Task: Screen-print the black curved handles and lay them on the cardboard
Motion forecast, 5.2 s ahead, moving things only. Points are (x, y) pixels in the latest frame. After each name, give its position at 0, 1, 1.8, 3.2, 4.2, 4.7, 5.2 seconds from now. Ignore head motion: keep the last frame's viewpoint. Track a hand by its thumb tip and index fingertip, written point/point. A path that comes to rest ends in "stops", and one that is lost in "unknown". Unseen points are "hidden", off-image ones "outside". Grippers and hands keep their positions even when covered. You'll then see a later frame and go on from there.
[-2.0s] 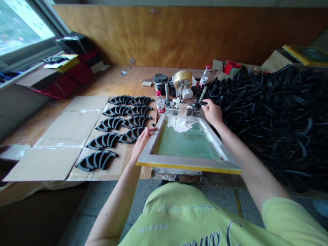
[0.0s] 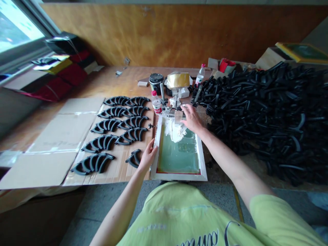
screen-printing frame with green mesh: (179, 148) hidden (183, 116) hidden (179, 148) stops
small wooden squeegee: (178, 118) (178, 115) (179, 105) (178, 118) (182, 119) (179, 134) (178, 114)
black curved handle: hidden hidden (151, 150) (126, 163) stops
right hand: (183, 120)/(183, 109) (181, 119)/(177, 110) (186, 148)/(181, 149) (179, 120)/(178, 112) (182, 121)/(182, 119) (180, 135)/(178, 137) (179, 117)/(176, 106)

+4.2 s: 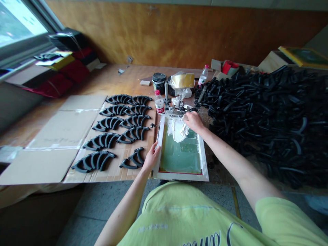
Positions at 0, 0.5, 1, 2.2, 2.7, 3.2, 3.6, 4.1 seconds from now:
screen-printing frame with green mesh: (181, 148) (182, 149) (182, 149) (200, 115) (200, 115) (200, 115) (200, 115) (183, 149)
small wooden squeegee: (185, 120) (182, 134) (182, 114) (183, 102) stops
black curved handle: hidden hidden hidden (229, 127) (205, 133) (186, 135) (183, 137) hidden
left hand: (161, 147)/(159, 143) (160, 147)/(159, 143) (157, 143)/(157, 139) (126, 171)/(132, 175) (124, 173)/(130, 177) unknown
right hand: (185, 121)/(185, 119) (183, 136)/(181, 137) (182, 118)/(179, 106) (226, 129)/(232, 125) (202, 136)/(203, 132) (186, 140)/(186, 131) (179, 143)/(175, 135) (189, 117)/(189, 107)

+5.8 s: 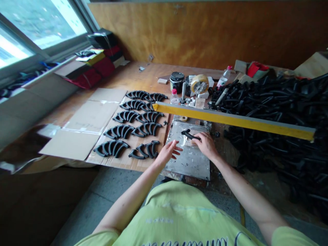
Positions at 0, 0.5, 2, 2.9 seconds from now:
pale taped cardboard sheet: (88, 121) (88, 121) (88, 121) (66, 120)
black curved handle: (191, 135) (131, 163) (135, 149) (135, 149)
left hand: (175, 138)/(178, 140) (128, 163)/(134, 169) (124, 170)/(127, 175) (47, 148)/(44, 147)
right hand: (191, 141)/(191, 141) (150, 157)/(152, 152) (143, 158)/(140, 156) (145, 169)/(146, 170)

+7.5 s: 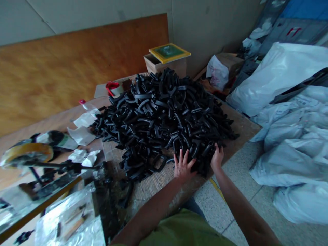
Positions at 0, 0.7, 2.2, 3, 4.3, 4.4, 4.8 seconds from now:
black curved handle: hidden hidden hidden hidden (75, 211) (67, 215) (66, 225)
bunch of black curved handles: (197, 154) (143, 164) (147, 164) (150, 171) hidden hidden hidden
left hand: (196, 172)/(196, 158) (141, 173)/(137, 166) (148, 176)/(150, 168) (156, 191)/(148, 178) outside outside outside

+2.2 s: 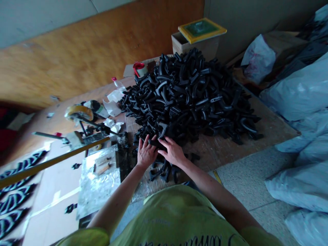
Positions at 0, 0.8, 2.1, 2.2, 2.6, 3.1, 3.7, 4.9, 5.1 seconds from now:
screen-printing frame with green mesh: (51, 163) (51, 163) (51, 163) (51, 163) (51, 163) (66, 189) (102, 180) (69, 183) (67, 155)
small wooden squeegee: hidden hidden (34, 157) (34, 157) (34, 157) (34, 157) (54, 168) outside outside
black curved handle: hidden hidden (91, 165) (88, 165) (91, 170) hidden hidden hidden (51, 209)
bunch of black curved handles: (158, 140) (159, 148) hidden hidden hidden hidden hidden hidden hidden
left hand: (157, 150)/(160, 145) (162, 165)/(157, 153) (79, 201)/(90, 195) (70, 204)/(81, 199) (30, 206)/(47, 197) outside/(27, 194) (64, 196)/(76, 185) outside/(18, 190) outside/(6, 179)
right hand: (162, 150)/(162, 139) (169, 155)/(163, 144) (92, 168)/(102, 160) (88, 169)/(98, 162) (91, 174)/(90, 165) (103, 148)/(105, 145) (91, 154)/(93, 152) (91, 135)/(92, 129) (104, 147)/(108, 144)

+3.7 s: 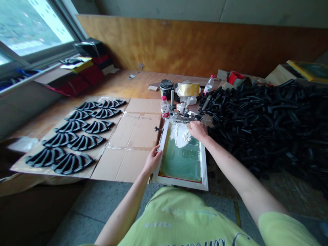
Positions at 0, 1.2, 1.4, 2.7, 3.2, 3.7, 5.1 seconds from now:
screen-printing frame with green mesh: (181, 154) (188, 144) (199, 122) (196, 124) (183, 153) (182, 153) (193, 126)
small wooden squeegee: (190, 127) (190, 110) (190, 110) (190, 110) (190, 110) (188, 138) (190, 112)
black curved handle: hidden hidden hidden (186, 141) hidden hidden (143, 151)
left hand: (162, 151)/(161, 146) (155, 128)/(160, 128) (156, 117)/(160, 116) (157, 116)/(162, 116) (162, 148)/(159, 143) (162, 149)/(160, 145) (141, 150)/(145, 159)
right hand: (188, 129)/(189, 127) (205, 115)/(206, 110) (202, 129)/(202, 128) (186, 145)/(182, 142) (192, 124)/(191, 117) (187, 141)/(186, 142) (200, 154)/(196, 156)

